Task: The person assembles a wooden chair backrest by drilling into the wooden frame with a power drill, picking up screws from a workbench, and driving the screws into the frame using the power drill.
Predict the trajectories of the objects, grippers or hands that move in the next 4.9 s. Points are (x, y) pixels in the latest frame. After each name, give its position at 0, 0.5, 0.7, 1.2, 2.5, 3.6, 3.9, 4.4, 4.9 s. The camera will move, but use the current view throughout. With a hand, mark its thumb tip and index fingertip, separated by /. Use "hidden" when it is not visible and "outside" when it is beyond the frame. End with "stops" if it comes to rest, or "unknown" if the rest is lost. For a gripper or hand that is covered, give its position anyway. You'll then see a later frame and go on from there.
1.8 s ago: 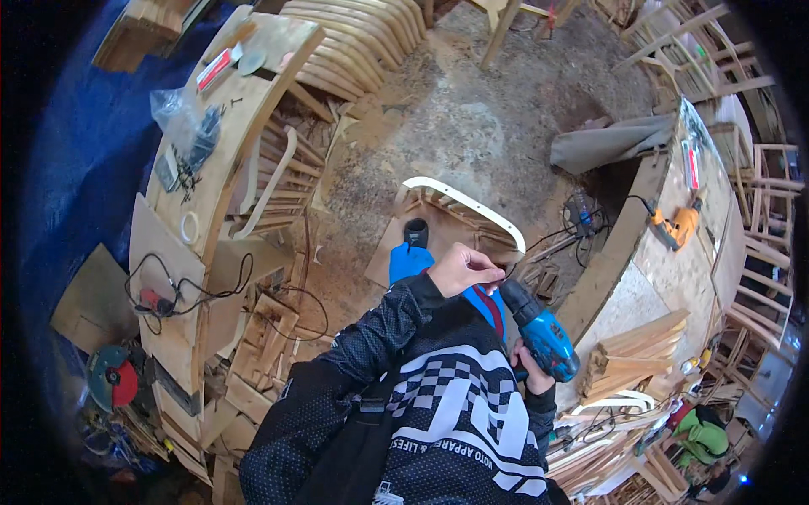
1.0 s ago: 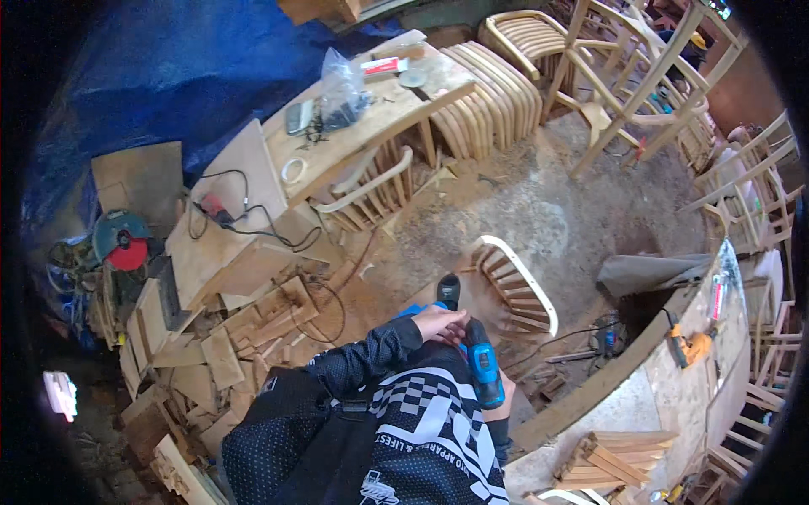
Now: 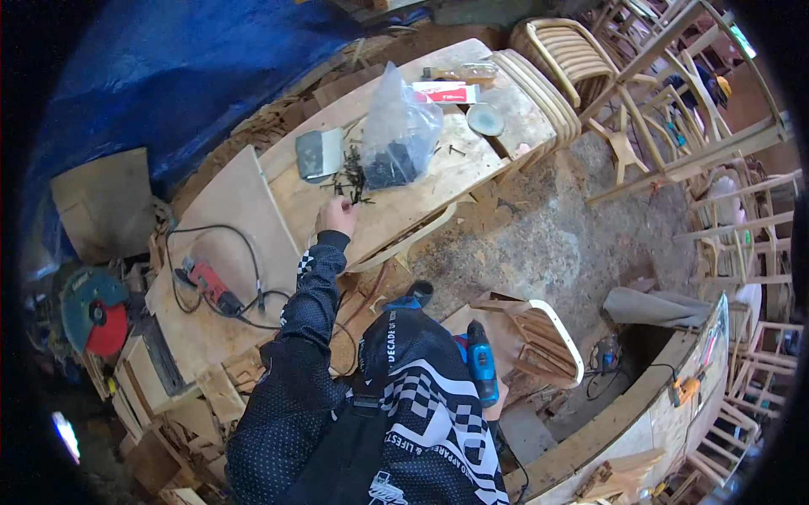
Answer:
blue cordless drill: (482, 366) (488, 375) (488, 371) (475, 374) (467, 371) (481, 347) (479, 355) (499, 339) (506, 344)
black screw: hidden hidden (339, 203) (356, 196) (535, 281) (528, 298) (528, 301) (518, 299) (519, 295)
left hand: (357, 208)/(351, 207) (341, 214)/(338, 206) (338, 208)/(338, 200) (355, 202)/(362, 200) (532, 283)/(534, 287) (527, 298)/(521, 303) (527, 297)/(521, 304) (520, 296)/(516, 303) (520, 293)/(517, 299)
right hand: (477, 378)/(479, 373) (470, 382)/(479, 384) (469, 378)/(479, 380) (452, 382)/(464, 382) (454, 356)/(460, 362) (472, 338)/(476, 339) (474, 349)/(475, 350) (498, 340)/(501, 340) (507, 353)/(510, 344)

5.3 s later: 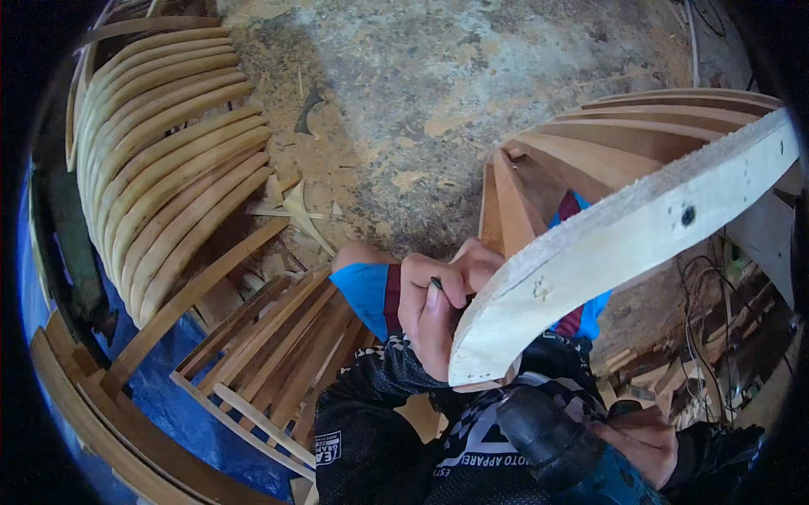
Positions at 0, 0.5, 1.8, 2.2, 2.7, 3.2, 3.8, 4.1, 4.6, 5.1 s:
blue cordless drill: (594, 470) (532, 481) outside outside (553, 440) (648, 337) (641, 304) (640, 312) (606, 324) (613, 333)
slatted wooden chair backrest with white curved rail: (619, 196) (590, 236) (643, 189) (616, 207) (652, 204) (637, 231) stops
black screw: (436, 283) (453, 258) (447, 291) (402, 313) (431, 236) (409, 258) (463, 326) (490, 359) (481, 368) (486, 368)
left hand: (436, 273)/(461, 276) (447, 265)/(473, 269) (451, 282)/(472, 282) (395, 311)/(415, 303) (427, 245)/(458, 244) (421, 272)/(434, 261) (461, 390)/(460, 389) (482, 368)/(485, 366) (465, 379)/(473, 377) (470, 377)/(479, 382)
right hand: (593, 457)/(593, 428) (516, 438)/(532, 402) outside/(549, 497) (592, 503)/(579, 467) (546, 439)/(552, 402) (604, 354)/(617, 335) (592, 312)/(603, 288) (591, 308)/(606, 281) (556, 337)/(563, 311) (562, 347)/(569, 324)

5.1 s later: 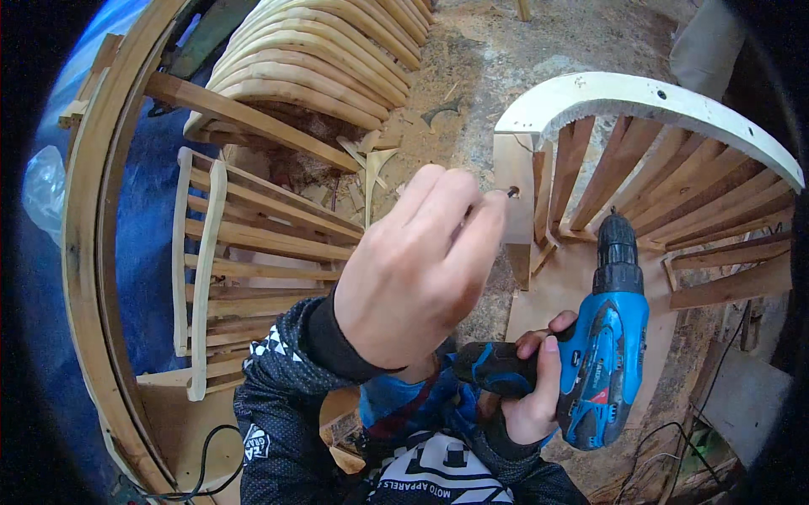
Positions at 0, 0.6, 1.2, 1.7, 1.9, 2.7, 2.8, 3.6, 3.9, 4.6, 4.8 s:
blue cordless drill: (603, 351) (598, 367) (600, 367) (601, 364) (601, 363) (606, 393) (595, 400) (568, 425) (568, 430) (515, 452) (509, 471)
slatted wooden chair backrest with white curved rail: (647, 177) (647, 177) (647, 177) (647, 177) (647, 177) (647, 177) (647, 177) (647, 177) (647, 177) (682, 168) (673, 169)
black screw: (509, 193) (509, 193) (509, 193) (506, 204) (504, 208) (526, 221) (522, 215) (547, 221) (576, 226) (561, 299) (559, 326)
left hand: (479, 220)/(498, 197) (491, 236)/(501, 231) (493, 207)/(499, 196) (497, 244)/(509, 230) (484, 234)/(494, 217) (520, 230)/(515, 200) (517, 234)/(517, 195) (524, 232)/(539, 201) (507, 202)/(522, 157) (527, 174)/(568, 199) (527, 173)/(571, 200)
right hand: (545, 339)/(561, 323) (540, 355)/(553, 340) (539, 358)/(550, 341) (539, 360)/(551, 342) (539, 360)/(550, 340) (537, 397)/(568, 359) (522, 404)/(542, 381) (500, 411)/(518, 398) (496, 415)/(514, 403) (485, 434)/(500, 433) (496, 447)/(508, 449)

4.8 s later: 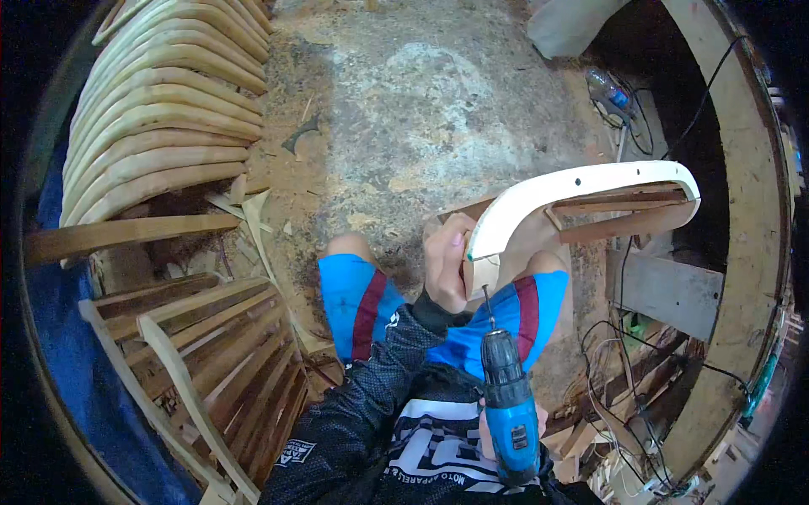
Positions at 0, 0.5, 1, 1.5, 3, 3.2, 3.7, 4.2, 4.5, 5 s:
blue cordless drill: (509, 414) (501, 443) (502, 448) (512, 464) (527, 486) (531, 487) (536, 488) (545, 484) (548, 484) (543, 466)
slatted wooden chair backrest with white curved rail: (575, 212) (567, 203) (553, 208) (549, 216) (543, 216) (535, 220) (525, 224) (522, 229) (522, 230) (527, 218)
black screw: (487, 302) (480, 343) hidden hidden hidden hidden hidden hidden hidden hidden
left hand: (456, 233)/(486, 233) (467, 227)/(486, 237) (454, 234)/(481, 244) (455, 239)/(484, 249) (460, 240)/(484, 251) (457, 241)/(486, 247) (463, 245)/(489, 249) (468, 254)/(491, 248) (471, 258)/(490, 246) (464, 238)/(488, 244)
right hand: (490, 405)/(499, 401) (480, 428)/(493, 417) (479, 449)/(484, 415) (468, 451)/(469, 419) (498, 471)/(501, 448) (492, 467)/(494, 443) (488, 459)/(489, 434) (498, 460)/(499, 431) (504, 460)/(504, 429) (488, 411)/(488, 381)

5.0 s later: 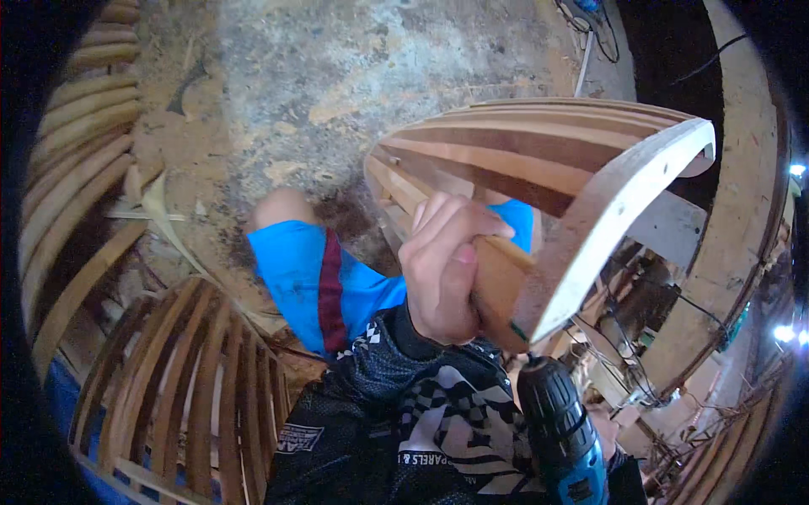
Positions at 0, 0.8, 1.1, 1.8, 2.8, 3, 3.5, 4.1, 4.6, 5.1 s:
blue cordless drill: (566, 448) (550, 468) (535, 470) (534, 470) (531, 356) (542, 268) (462, 262) (476, 277) (480, 267) (480, 269)
slatted wooden chair backrest with white curved rail: (544, 183) (573, 176) (575, 177) (576, 168) (604, 168) (624, 213) (633, 195) (632, 189) (624, 204) (634, 217)
left hand: (473, 249)/(492, 227) (513, 265)/(503, 261) (505, 239)/(491, 251) (515, 255)/(487, 260) (473, 215)/(477, 190) (489, 315)/(477, 191) (446, 307)/(392, 198) (433, 321)/(374, 198) (458, 297)/(406, 185) (472, 304)/(432, 205)
right hand: (498, 397)/(490, 363) (504, 454)/(489, 418) (507, 465)/(491, 427) (502, 461)/(488, 424) (492, 372)/(495, 353) (504, 290)/(508, 270) (437, 280)/(437, 262) (445, 300)/(450, 284) (446, 282)/(460, 263) (446, 282)/(459, 261)

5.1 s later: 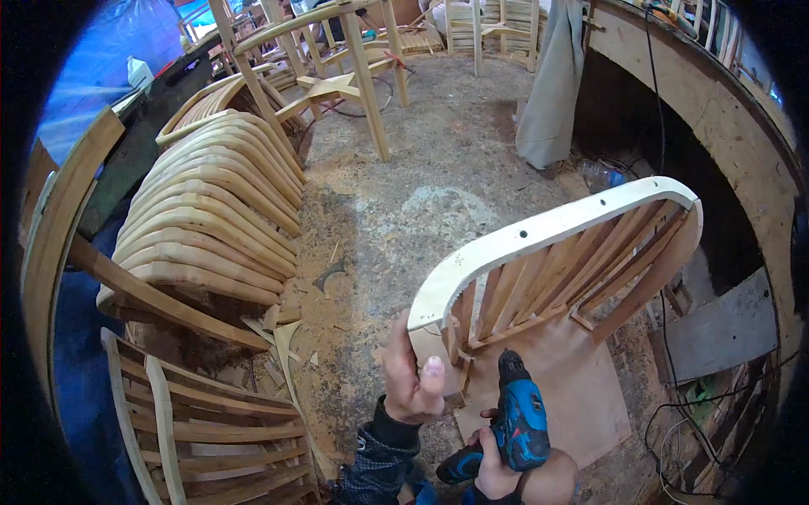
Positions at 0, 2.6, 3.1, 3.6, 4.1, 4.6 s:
blue cordless drill: (517, 422) (684, 204) (682, 180) (722, 202) (742, 215) (717, 234)
slatted wooden chair backrest with white curved rail: (556, 278) (502, 295) (502, 295) (502, 295) (502, 295) (526, 270)
right hand: (483, 430)/(497, 414) (672, 191)/(665, 155) (651, 183)/(645, 145) (693, 201)/(697, 167) (720, 227)/(711, 175) (703, 246)/(699, 225)

